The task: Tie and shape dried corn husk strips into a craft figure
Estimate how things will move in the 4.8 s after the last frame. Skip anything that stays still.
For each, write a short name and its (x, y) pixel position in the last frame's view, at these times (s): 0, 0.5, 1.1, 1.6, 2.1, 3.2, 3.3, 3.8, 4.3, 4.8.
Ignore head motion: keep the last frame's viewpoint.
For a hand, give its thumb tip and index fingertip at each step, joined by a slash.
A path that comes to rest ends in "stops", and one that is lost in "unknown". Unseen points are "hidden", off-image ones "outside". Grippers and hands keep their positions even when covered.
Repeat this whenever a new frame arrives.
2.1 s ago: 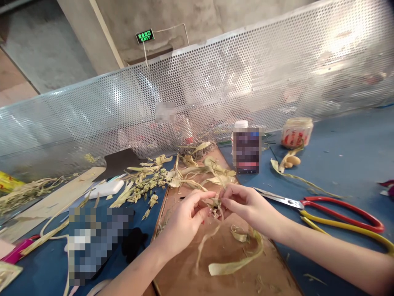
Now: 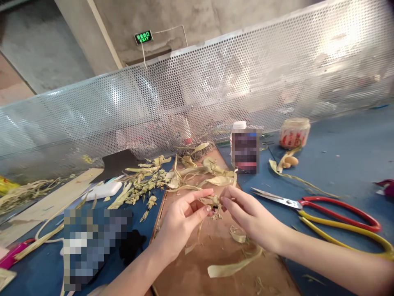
knotted corn husk figure with trailing strips: (214, 205) (215, 205) (214, 208) (215, 211) (216, 214) (217, 216) (217, 216) (217, 216) (216, 210) (216, 208)
left hand: (210, 207)/(211, 192) (211, 207)/(211, 194) (211, 214)/(211, 192) (210, 215)/(213, 196) (214, 218)/(217, 198) (216, 222)/(219, 198) (216, 222)/(219, 199) (215, 228)/(221, 201) (211, 218)/(213, 191) (210, 211)/(210, 189)
right hand: (222, 199)/(230, 211) (227, 203)/(233, 210) (230, 206)/(229, 214) (223, 214)/(229, 215) (224, 211)/(234, 217) (226, 213)/(235, 222) (225, 212)/(234, 221) (225, 214)/(235, 221) (230, 204)/(235, 215) (231, 201)/(236, 212)

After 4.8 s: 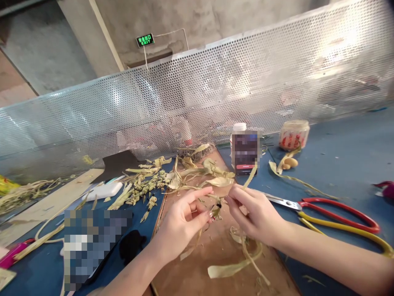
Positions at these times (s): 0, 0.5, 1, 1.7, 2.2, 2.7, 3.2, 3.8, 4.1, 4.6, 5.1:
knotted corn husk figure with trailing strips: (216, 208) (215, 207) (213, 201) (212, 201) (211, 201) (209, 201) (207, 205) stops
left hand: (211, 212)/(210, 189) (211, 213)/(211, 189) (204, 208)/(207, 186) (208, 210)/(208, 189) (210, 203)/(210, 206) (205, 199)/(205, 204) (203, 201)/(202, 209) (203, 201)/(202, 207) (205, 201)/(206, 207) (205, 201)/(204, 212) (207, 201)/(207, 213)
right hand: (231, 201)/(237, 212) (232, 199)/(234, 210) (228, 193)/(232, 208) (219, 200)/(218, 207) (219, 204)/(217, 208) (217, 206)/(215, 213) (215, 209)/(213, 213) (218, 208)/(214, 215) stops

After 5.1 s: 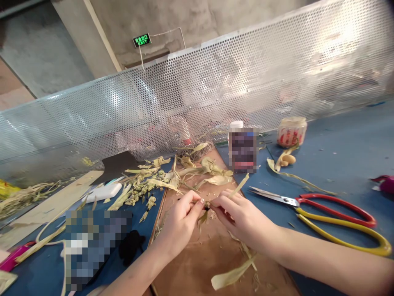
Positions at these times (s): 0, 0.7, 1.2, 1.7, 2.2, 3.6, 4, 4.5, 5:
left hand: (204, 200)/(204, 212) (204, 201)/(204, 209) (207, 203)/(209, 215) (209, 207)/(212, 216) (207, 207)/(208, 215) (205, 202)/(205, 209) (207, 202)/(211, 203) (206, 202)/(208, 205) (208, 206)/(210, 209)
right hand: (216, 205)/(213, 213) (212, 209)/(212, 212) (215, 214)/(214, 211) (217, 213)/(215, 214) (220, 209)/(217, 214) (212, 207)/(212, 215) (215, 204)/(216, 215) (220, 206)/(214, 201) (222, 207)/(216, 214)

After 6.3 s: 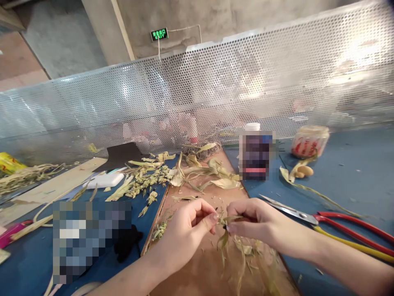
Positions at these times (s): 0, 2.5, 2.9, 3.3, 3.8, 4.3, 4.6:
knotted corn husk figure with trailing strips: (223, 224) hidden (224, 232) (220, 227) stops

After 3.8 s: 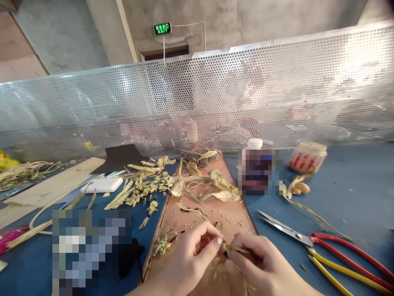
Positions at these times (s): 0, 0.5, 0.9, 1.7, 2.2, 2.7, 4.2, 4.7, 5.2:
left hand: (222, 239)/(223, 247) (223, 241)/(225, 247) (223, 240)/(224, 247) (221, 237)/(219, 244) (224, 243)/(222, 244) (223, 249)/(222, 238) (228, 243)/(225, 245) (225, 256)/(223, 239) (221, 254)/(228, 243)
right hand: (228, 251)/(237, 268) (228, 254)/(243, 271) (229, 253)/(243, 271) (229, 248)/(235, 264) (232, 245)/(233, 260) (228, 245)/(229, 254) (227, 263)/(234, 262) (229, 242)/(232, 253) (234, 237)/(230, 250)

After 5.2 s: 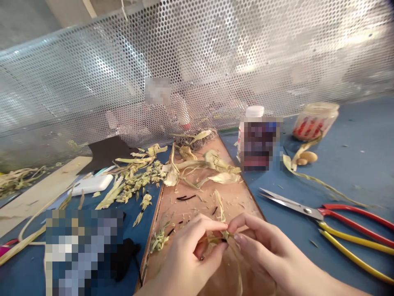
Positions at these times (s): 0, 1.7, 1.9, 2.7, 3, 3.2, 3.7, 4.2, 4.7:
knotted corn husk figure with trailing strips: (225, 236) hidden hidden (212, 231) (218, 231) (225, 226) (227, 206) (233, 221) (235, 228)

